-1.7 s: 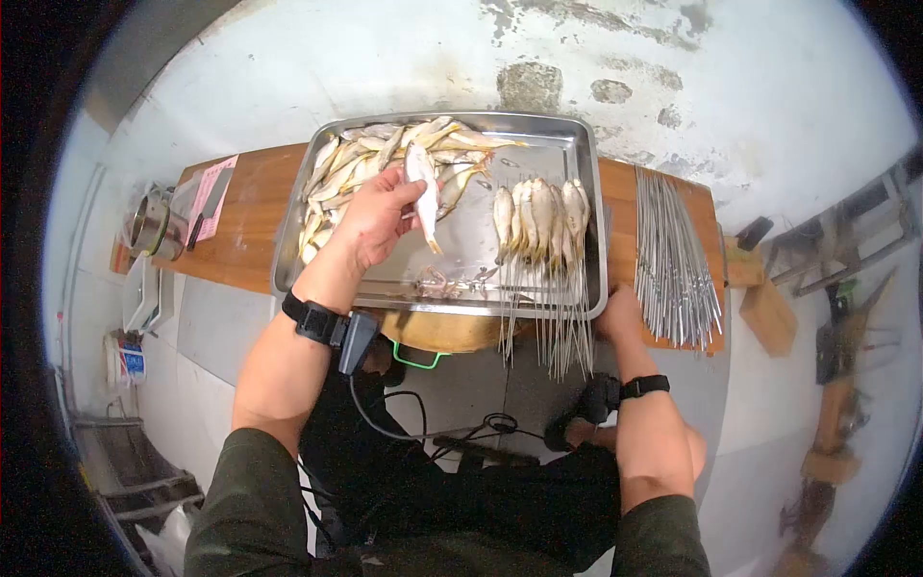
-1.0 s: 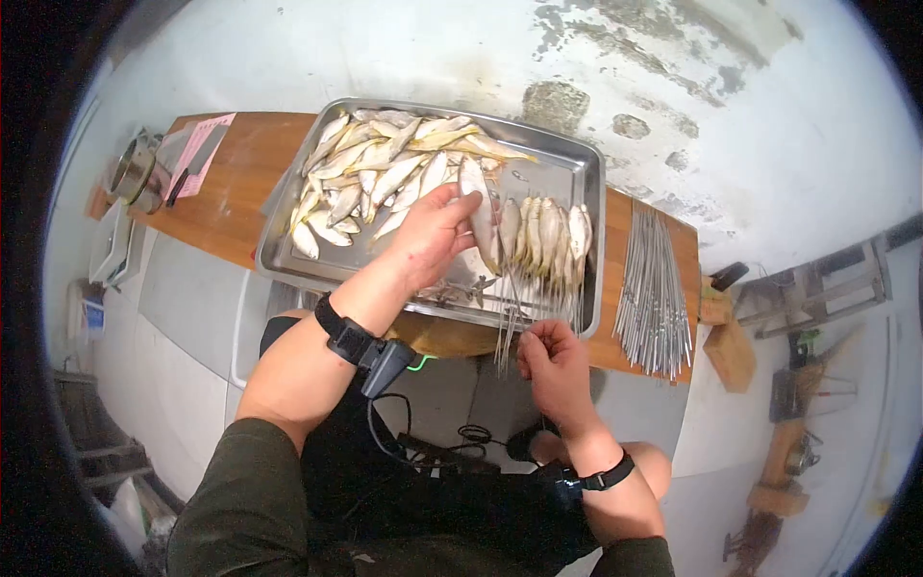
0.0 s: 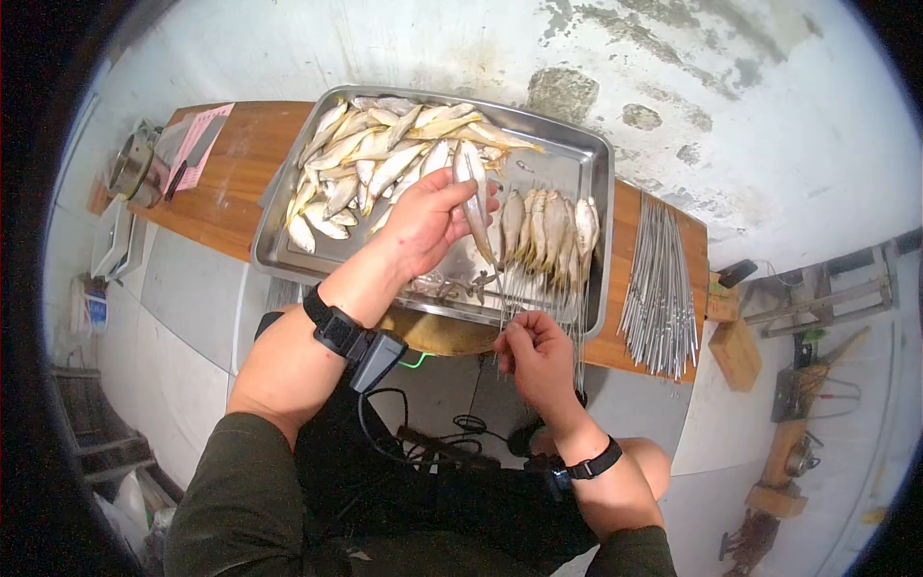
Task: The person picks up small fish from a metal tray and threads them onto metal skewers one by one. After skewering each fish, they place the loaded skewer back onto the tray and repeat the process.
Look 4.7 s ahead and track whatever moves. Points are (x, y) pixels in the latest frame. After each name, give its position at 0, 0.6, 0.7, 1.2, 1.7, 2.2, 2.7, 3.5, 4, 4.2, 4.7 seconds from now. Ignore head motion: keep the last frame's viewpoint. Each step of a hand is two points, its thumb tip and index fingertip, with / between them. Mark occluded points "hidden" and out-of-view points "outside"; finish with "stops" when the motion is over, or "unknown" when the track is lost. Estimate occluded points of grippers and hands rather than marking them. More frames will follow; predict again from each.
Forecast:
small silver-yellow fish: (473, 198) (472, 199) (472, 199) (473, 196) (441, 155) (438, 151) (442, 147) (448, 151) (448, 156) stops
thin metal skewer: (505, 304) (503, 301) (502, 300) (505, 297) (495, 287) (494, 289) (494, 290) (497, 292) (493, 287) stops
left hand: (472, 183)/(485, 177) (475, 185)/(486, 180) (476, 187)/(488, 181) (474, 185)/(486, 177) (444, 159)/(447, 142) (441, 155)/(445, 138) (451, 160)/(451, 136) (457, 161)/(459, 142) (456, 162)/(459, 145) (456, 163)/(457, 145) (450, 155)/(459, 146)
right hand: (509, 325)/(507, 328) (504, 321)/(505, 323) (503, 321)/(504, 322) (507, 318)/(505, 314) (512, 333)/(510, 327) (512, 339)/(510, 333) (512, 344)/(508, 340) (514, 342)/(511, 337) (506, 338)/(507, 333) (505, 335)/(508, 330) (504, 331)/(506, 326)

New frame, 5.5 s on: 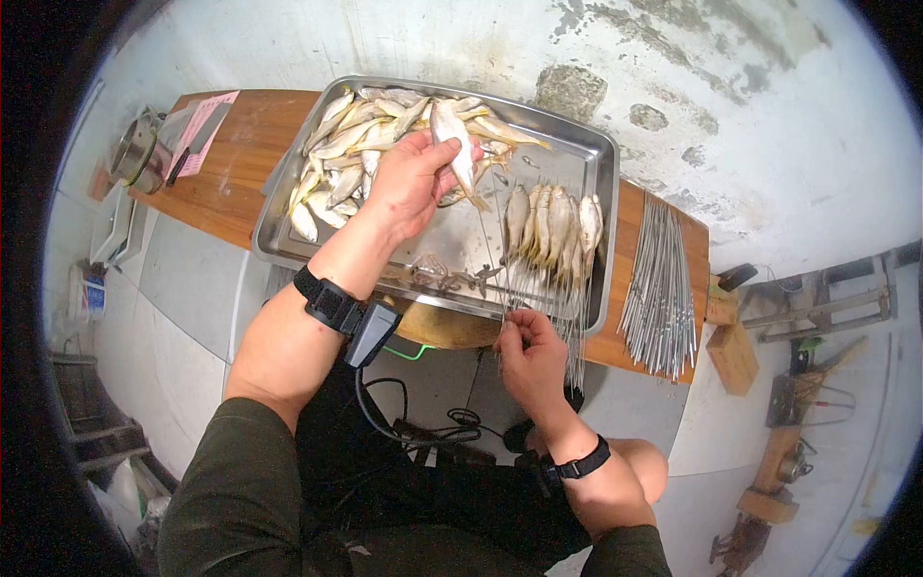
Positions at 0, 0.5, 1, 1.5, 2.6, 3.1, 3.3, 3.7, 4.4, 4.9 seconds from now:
small silver-yellow fish: (453, 146) (460, 152) (459, 153) (464, 158) (474, 174) (474, 177) stops
left hand: (455, 141)/(464, 136) (462, 150)/(473, 143) (458, 147)/(471, 140) (464, 151)/(478, 146) (466, 150)/(484, 155) (463, 148)/(480, 152) (455, 140)/(474, 144) stops
right hand: (506, 324)/(508, 320) (507, 320)/(510, 315) (508, 319)/(511, 313) (512, 315)/(513, 311) (511, 304)/(512, 300) stops

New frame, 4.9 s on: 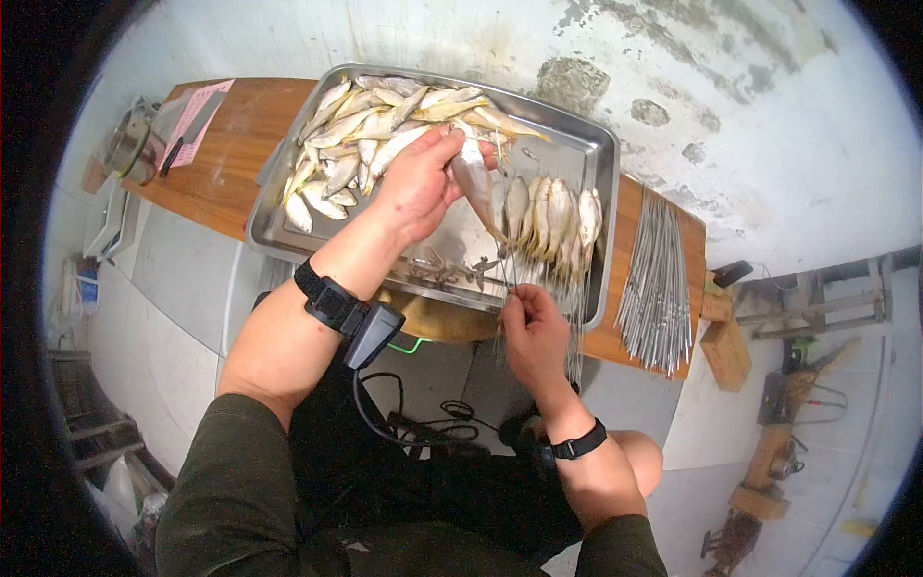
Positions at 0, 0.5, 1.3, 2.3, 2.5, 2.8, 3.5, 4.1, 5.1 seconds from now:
small silver-yellow fish: (472, 175) (471, 174) (473, 186) (497, 190) (494, 188) (466, 149) (453, 128) stops
thin metal skewer: (509, 257) (505, 252) (505, 254) (513, 240) (509, 242) (493, 261) stops
left hand: (458, 133)/(473, 138) (458, 133)/(473, 138) (460, 142)/(475, 145) (485, 172)/(501, 182) (488, 176)/(502, 184) (463, 147)/(480, 147) (462, 147)/(466, 128) stops
right hand: (513, 299)/(514, 295) (505, 295)/(506, 291) (500, 299)/(501, 295) (512, 286)/(513, 279) (508, 285)/(508, 281) (520, 295)/(521, 292) (511, 319)/(512, 297) stops

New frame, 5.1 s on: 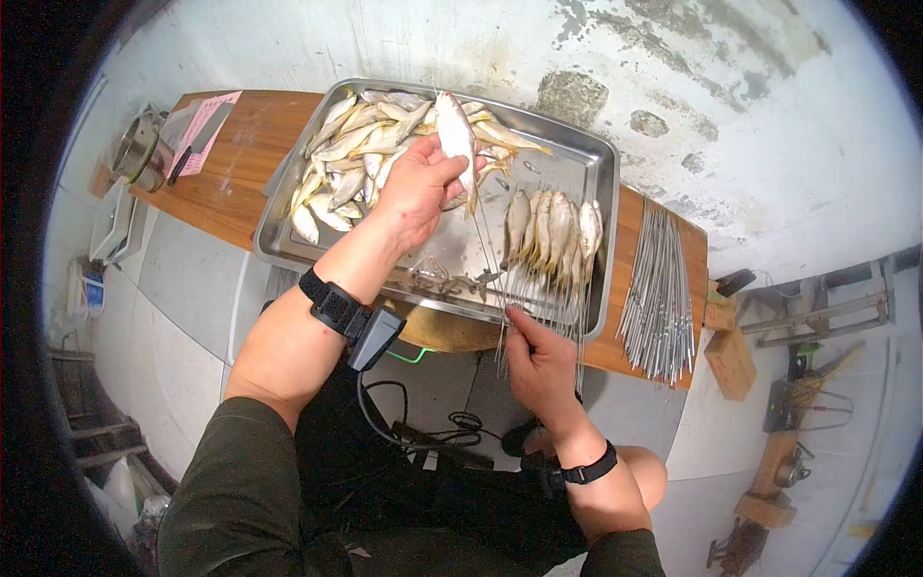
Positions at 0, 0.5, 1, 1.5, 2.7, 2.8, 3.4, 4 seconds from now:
left hand: (465, 159)/(469, 139) (467, 159)/(470, 141) (470, 168)/(470, 137) (476, 169)/(472, 135) (481, 169)/(480, 140) (482, 170)/(481, 141) (471, 156)/(477, 145) (482, 162)/(485, 152)

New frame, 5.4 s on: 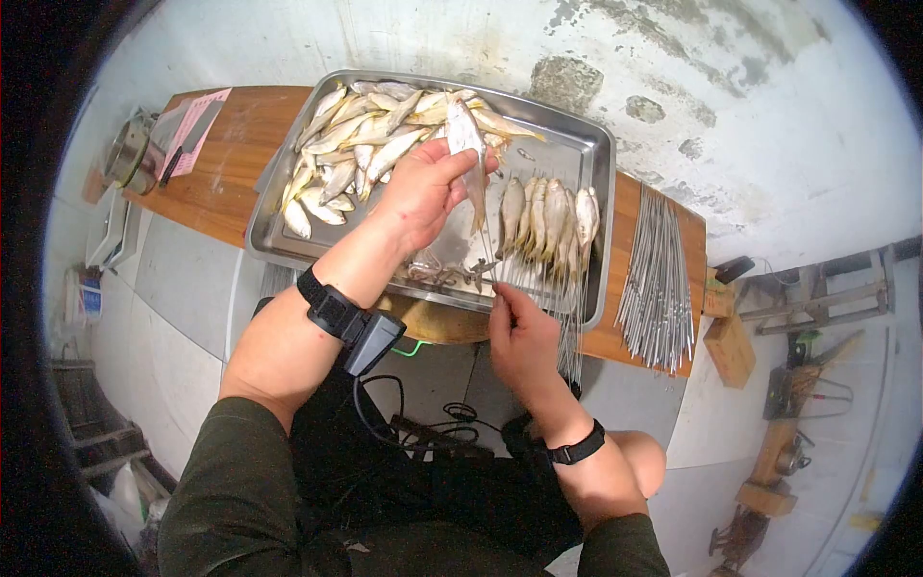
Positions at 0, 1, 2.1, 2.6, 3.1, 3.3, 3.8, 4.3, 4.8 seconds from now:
small silver-yellow fish: (466, 150) (462, 163) (463, 168) (474, 184) (478, 194) (479, 195) (458, 177) (522, 210) (519, 211)
thin metal skewer: (487, 252) (492, 254) (492, 255) (492, 256) (492, 262) (493, 261) (485, 260) (525, 270) (505, 276)
left hand: (470, 150)/(483, 145) (454, 135)/(476, 140) (448, 134)/(471, 138) (464, 145)/(483, 153) (476, 157)/(489, 167) (477, 159)/(490, 168) (451, 140)/(467, 147) (414, 127)/(426, 133) (426, 156)/(410, 155)
right hand: (500, 301)/(501, 287) (504, 296)/(505, 281) (503, 295)/(503, 279) (497, 286)/(498, 272) (496, 281)/(498, 273) (495, 278)/(497, 272) (494, 294)/(499, 278) (534, 295)/(536, 283) (621, 283)/(620, 284)

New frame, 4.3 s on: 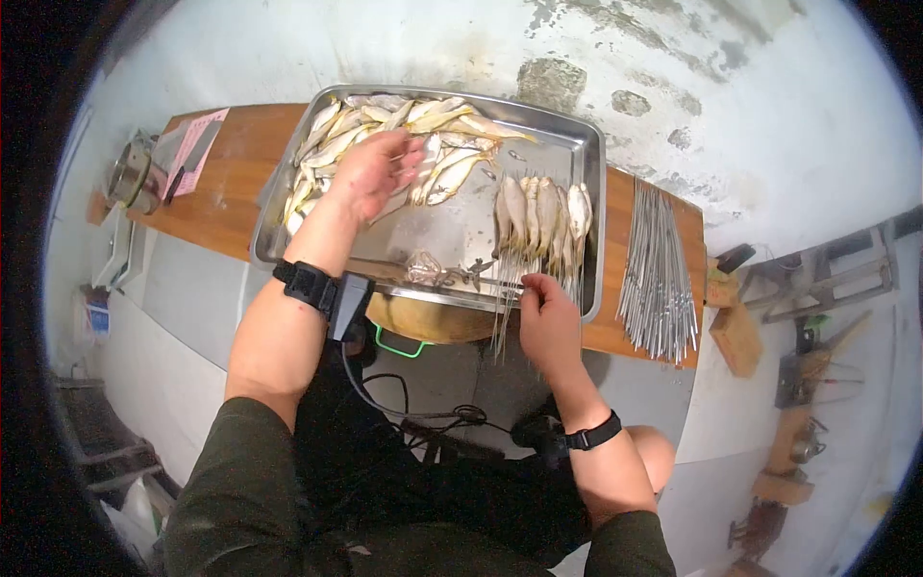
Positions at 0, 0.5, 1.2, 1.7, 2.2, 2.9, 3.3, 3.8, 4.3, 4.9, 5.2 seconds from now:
thin metal skewer: (522, 268) (503, 275) (503, 275) (503, 275) hidden hidden hidden hidden hidden hidden hidden
small silver-yellow fish: hidden hidden (428, 153) (428, 162) (417, 188) (430, 172) (447, 169) (446, 166) (444, 160) (428, 143) (427, 141)
thin metal skewer: hidden hidden hidden hidden hidden (626, 298) (503, 305) (491, 292) (488, 287) (487, 274) (488, 274)
left hand: (404, 135)/(416, 140) (419, 163)/(404, 163) (432, 151)/(420, 144) (431, 150)/(421, 154) (412, 183)/(412, 174) (430, 168)/(433, 158) (449, 175)/(458, 156) (453, 175)/(455, 153) (452, 168)/(453, 150) (430, 149)/(435, 135) (432, 151)/(433, 131)
right hand: (529, 290)/(531, 277) (618, 275)/(617, 277) (589, 304)/(593, 305) (592, 300)/(592, 304) (585, 302)/(595, 298) (625, 292)/(624, 295) (514, 330)/(518, 333) (496, 324)/(499, 327) (495, 314)/(496, 316) (505, 320)/(503, 312) (508, 321)/(508, 315)

